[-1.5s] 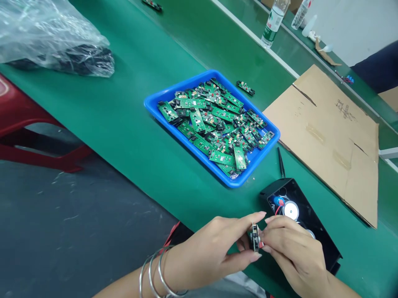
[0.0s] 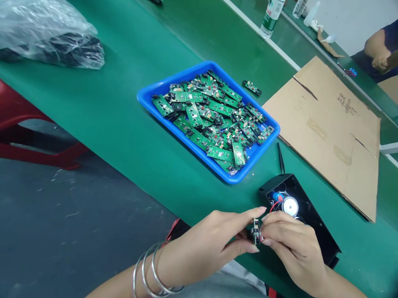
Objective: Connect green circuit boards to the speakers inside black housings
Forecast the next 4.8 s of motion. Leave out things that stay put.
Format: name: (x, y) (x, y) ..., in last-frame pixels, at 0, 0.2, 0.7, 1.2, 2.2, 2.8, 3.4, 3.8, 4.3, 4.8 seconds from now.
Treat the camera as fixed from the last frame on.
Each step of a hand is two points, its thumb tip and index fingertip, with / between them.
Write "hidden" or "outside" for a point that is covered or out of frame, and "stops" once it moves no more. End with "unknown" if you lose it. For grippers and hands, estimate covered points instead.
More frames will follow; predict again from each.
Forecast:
left hand: (259, 243)/(272, 211) (257, 241)/(271, 209) (256, 240)/(271, 210) (259, 243)/(271, 212) (255, 240)/(264, 214) (255, 237)/(267, 221) (255, 238)/(268, 217) (257, 242)/(270, 215) (256, 246)/(274, 224) (256, 245)/(274, 221)
right hand: (266, 233)/(258, 244) (264, 233)/(256, 244) (263, 234)/(253, 243) (265, 235)/(252, 243) (266, 233)/(254, 238) (266, 236)/(251, 241) (264, 231)/(254, 240) (261, 233)/(256, 247) (260, 234)/(254, 251) (262, 239)/(252, 254)

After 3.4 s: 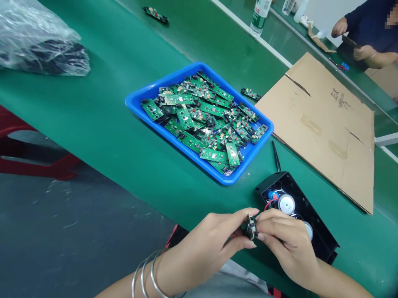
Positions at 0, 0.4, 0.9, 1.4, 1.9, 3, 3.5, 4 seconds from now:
green circuit board: (251, 94) (251, 94) (251, 94) (251, 94) (251, 94) (251, 94) (233, 90) hidden
left hand: (251, 238)/(263, 216) (252, 241)/(266, 214) (251, 246)/(269, 222) (251, 245)/(269, 220) (252, 242)/(265, 218) unknown
right hand: (258, 231)/(249, 241) (256, 233)/(251, 248) (255, 234)/(249, 252) (256, 239)/(247, 254) (259, 238)/(244, 248) (250, 96)/(251, 90) (231, 102)/(232, 91) (326, 256)/(338, 226)

